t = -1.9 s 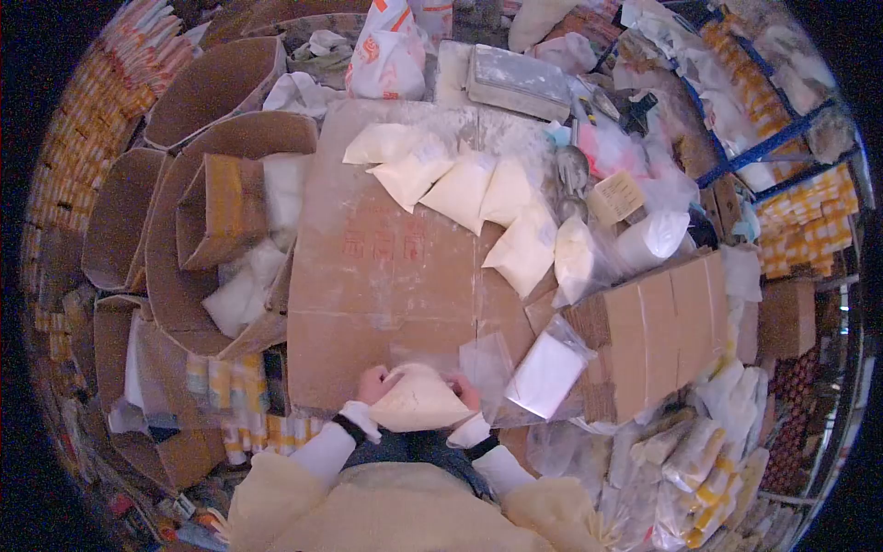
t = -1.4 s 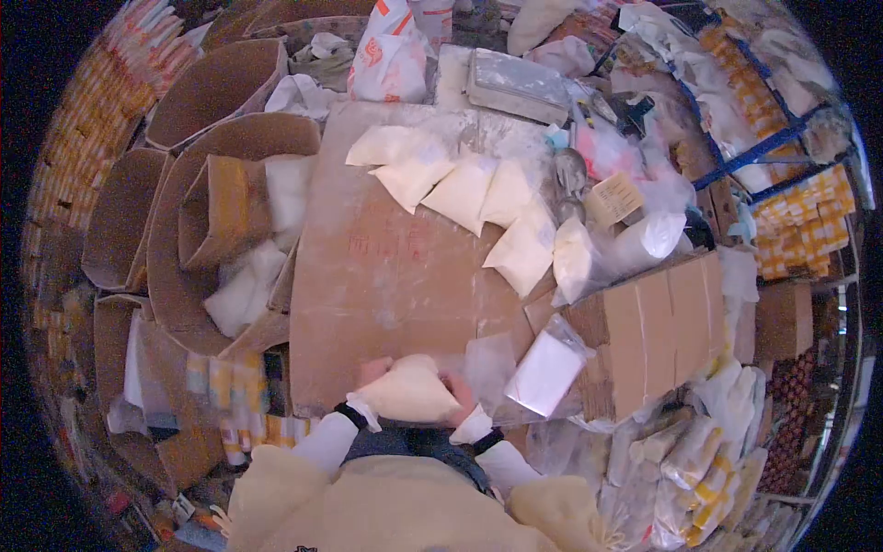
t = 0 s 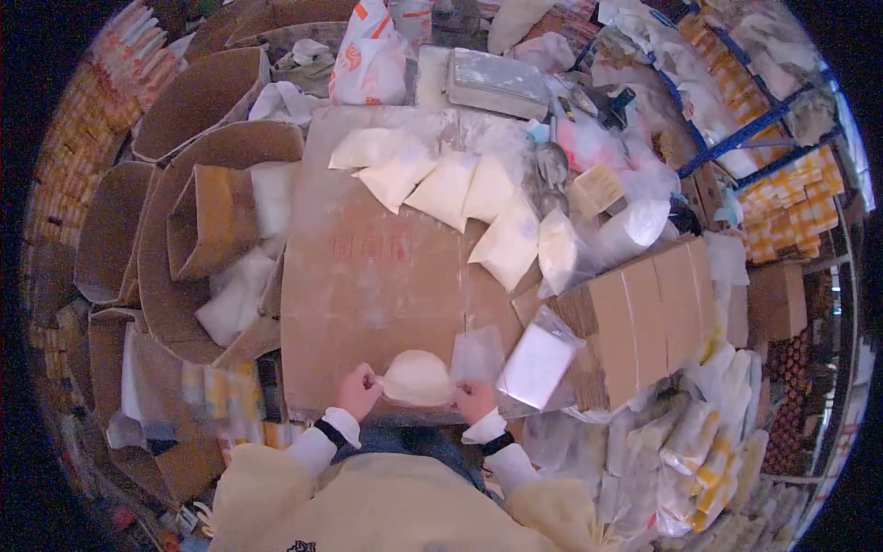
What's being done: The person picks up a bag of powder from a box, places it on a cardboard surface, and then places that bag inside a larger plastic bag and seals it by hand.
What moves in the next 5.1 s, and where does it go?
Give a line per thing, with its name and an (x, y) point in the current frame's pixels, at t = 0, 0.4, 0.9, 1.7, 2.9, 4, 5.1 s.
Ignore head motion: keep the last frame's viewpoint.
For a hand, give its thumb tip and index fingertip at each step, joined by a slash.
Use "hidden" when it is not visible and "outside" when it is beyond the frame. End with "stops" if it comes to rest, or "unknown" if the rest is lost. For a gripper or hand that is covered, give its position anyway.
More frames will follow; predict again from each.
left hand: (378, 382)/(369, 381) (383, 377)/(379, 374) (378, 378)/(388, 367) (371, 383)/(368, 376) (378, 381)/(377, 380) (398, 383)/(401, 379) (427, 379)/(428, 375)
right hand: (458, 388)/(455, 384) (421, 399)/(419, 390) (437, 405)/(440, 386) (468, 380)/(465, 374) (467, 382)/(468, 379) (467, 384)/(468, 380) (455, 381)/(456, 375)

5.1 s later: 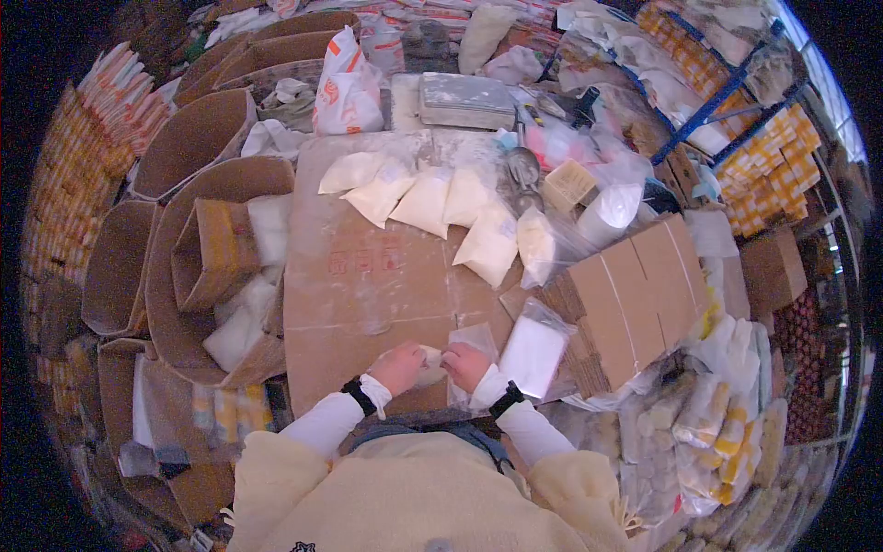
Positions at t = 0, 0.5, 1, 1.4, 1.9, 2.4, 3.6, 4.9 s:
left hand: (420, 367)/(420, 363) (428, 369)/(435, 362) (429, 375)/(432, 355) (425, 371)/(432, 352) (427, 370)/(428, 365) (443, 370)/(440, 358) (431, 358)/(426, 358) (416, 384)/(407, 352)
right hand: (446, 367)/(446, 360) (451, 365)/(451, 360) (451, 366)/(452, 361) (445, 366)/(445, 362) (450, 365)/(449, 362) (449, 359)/(449, 354) (461, 361)/(457, 352) (441, 346)/(440, 345)

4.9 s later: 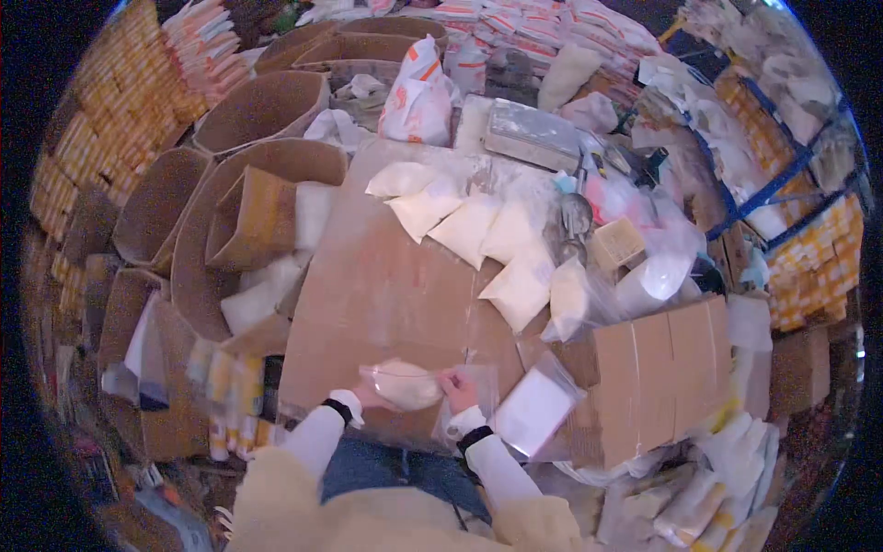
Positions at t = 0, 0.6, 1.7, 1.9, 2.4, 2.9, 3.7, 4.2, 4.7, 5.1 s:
powder bag in clear zip bag: (406, 385) (419, 346) (426, 335) (428, 335) (428, 336) (425, 335) (409, 340) (391, 361) stops
left hand: (400, 407)/(402, 373) (400, 325)/(399, 321) (444, 309)/(449, 303) (446, 309)/(450, 303) (439, 315)/(445, 306) (437, 312)/(438, 304) (415, 346)/(412, 340) (405, 387)/(401, 381) (401, 390)/(398, 387) (402, 392)/(401, 390)
right hand: (440, 377)/(439, 375) (463, 317)/(460, 315) (464, 313)/(463, 309) (463, 311)/(460, 310) (460, 312)/(458, 313) (455, 310)/(453, 314) (440, 344)/(440, 346) (413, 397)/(410, 394) stops

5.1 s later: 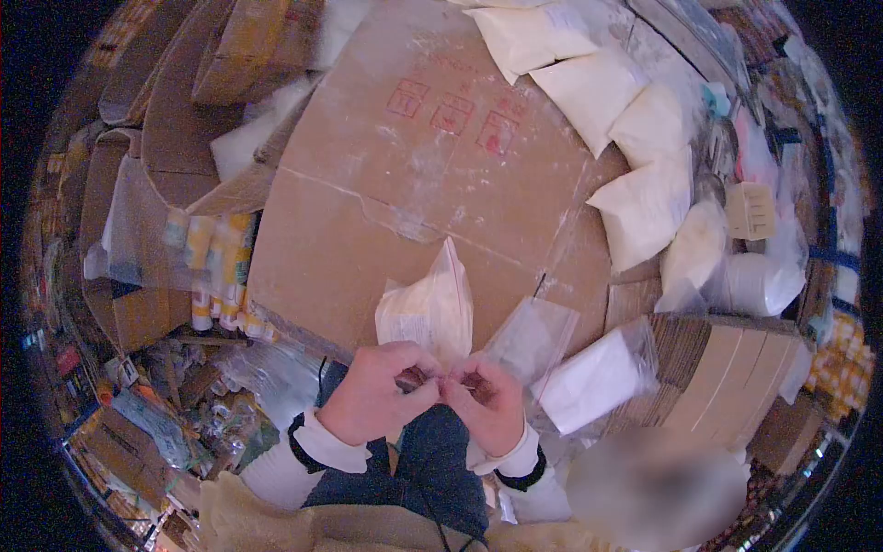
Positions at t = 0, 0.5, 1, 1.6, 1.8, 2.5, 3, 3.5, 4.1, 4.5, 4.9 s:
powder bag in clear zip bag: (428, 312) (428, 318) (428, 318) (428, 318) (426, 319) (447, 367) (421, 381) (418, 358) (428, 373) (406, 363) (393, 360)
left hand: (435, 385)/(434, 376) (433, 386)/(426, 378) (437, 389)/(434, 391) (436, 393)/(423, 392) (438, 401)/(427, 396) (454, 327)/(460, 325) (395, 384)/(398, 378) (390, 344)/(394, 334) (411, 399)/(409, 391) (414, 383)/(427, 363) (451, 383)/(455, 365)
right hand: (444, 385)/(448, 382) (454, 382)/(452, 385) (454, 387)/(451, 387) (451, 399)/(448, 384) (448, 386)/(455, 373) (503, 399)/(509, 385) (500, 404)/(498, 391) (490, 377)/(490, 365) (507, 411)/(502, 400) (501, 422)/(493, 411) (485, 404)/(483, 399)

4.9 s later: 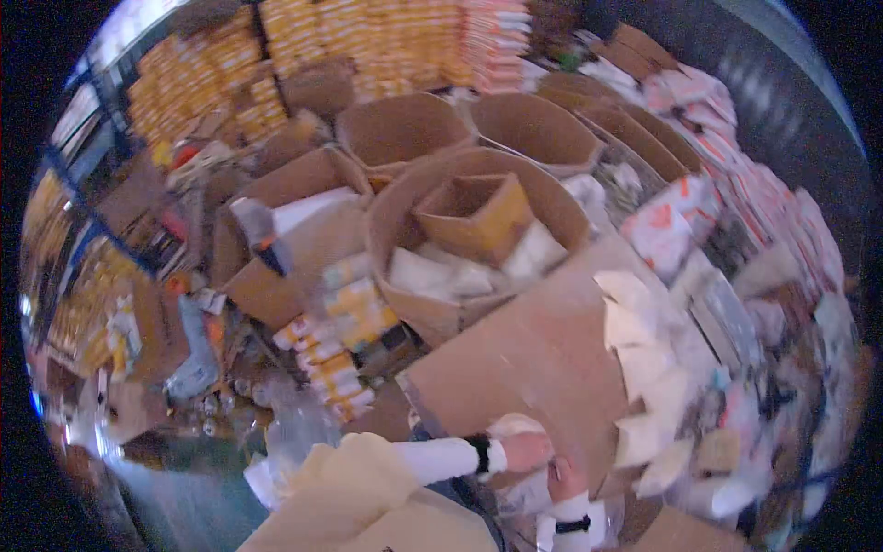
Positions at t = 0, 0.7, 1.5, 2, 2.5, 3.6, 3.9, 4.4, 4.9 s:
powder bag in clear zip bag: (520, 439) (508, 442) (527, 436) (546, 444) (538, 440) (389, 202) (382, 219) (367, 104) hidden
left hand: (537, 460)/(542, 454) (540, 461)/(546, 456) (537, 456)/(536, 453) (518, 448)/(527, 446) (500, 443)/(518, 424) (382, 220)/(388, 224) (378, 224)/(377, 223) (357, 145)/(356, 145) (447, 282)/(450, 285)
right hand: (553, 469)/(555, 465) (550, 462)/(553, 459) (552, 462)/(553, 456) (564, 465)/(566, 458) (532, 466)/(554, 439) (397, 220)/(404, 218) (395, 242)/(402, 236) (392, 140)/(393, 139) (478, 309)/(476, 310)

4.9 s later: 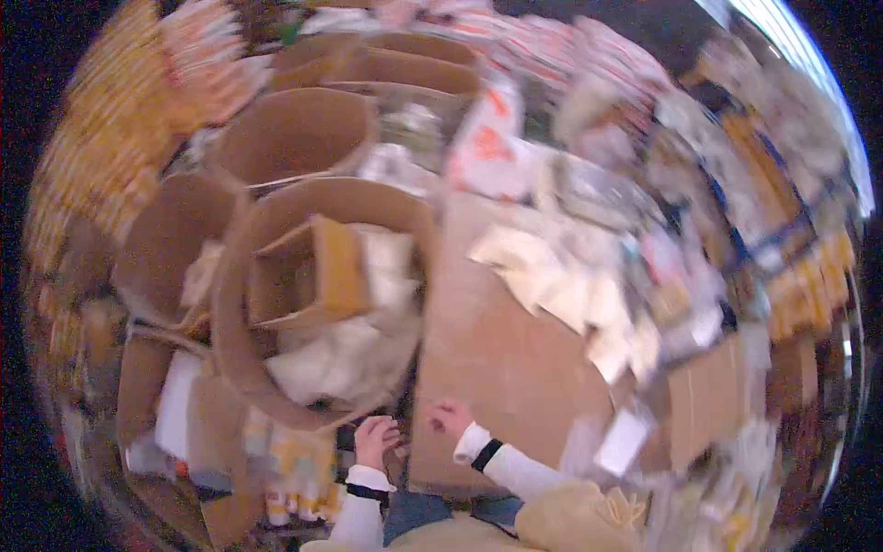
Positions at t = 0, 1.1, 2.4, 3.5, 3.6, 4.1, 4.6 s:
labelled bag of cream powder: (611, 351) (617, 342) (602, 368) stops
empty clear zip bag: (577, 442) (577, 442) (577, 442) (604, 447) (611, 452) (630, 463) (618, 459)
left hand: (385, 420)/(387, 418) (592, 426)/(588, 426) (575, 449)/(570, 447) (611, 469)/(607, 460) (619, 474)/(616, 464) (621, 485)/(620, 478) (611, 483)/(608, 480)
right hand: (429, 412)/(426, 410) (619, 353)/(610, 365) (608, 428)/(610, 424) (604, 471)/(601, 466) (606, 475)/(601, 471) (624, 478)/(617, 476) (617, 482)/(616, 479)

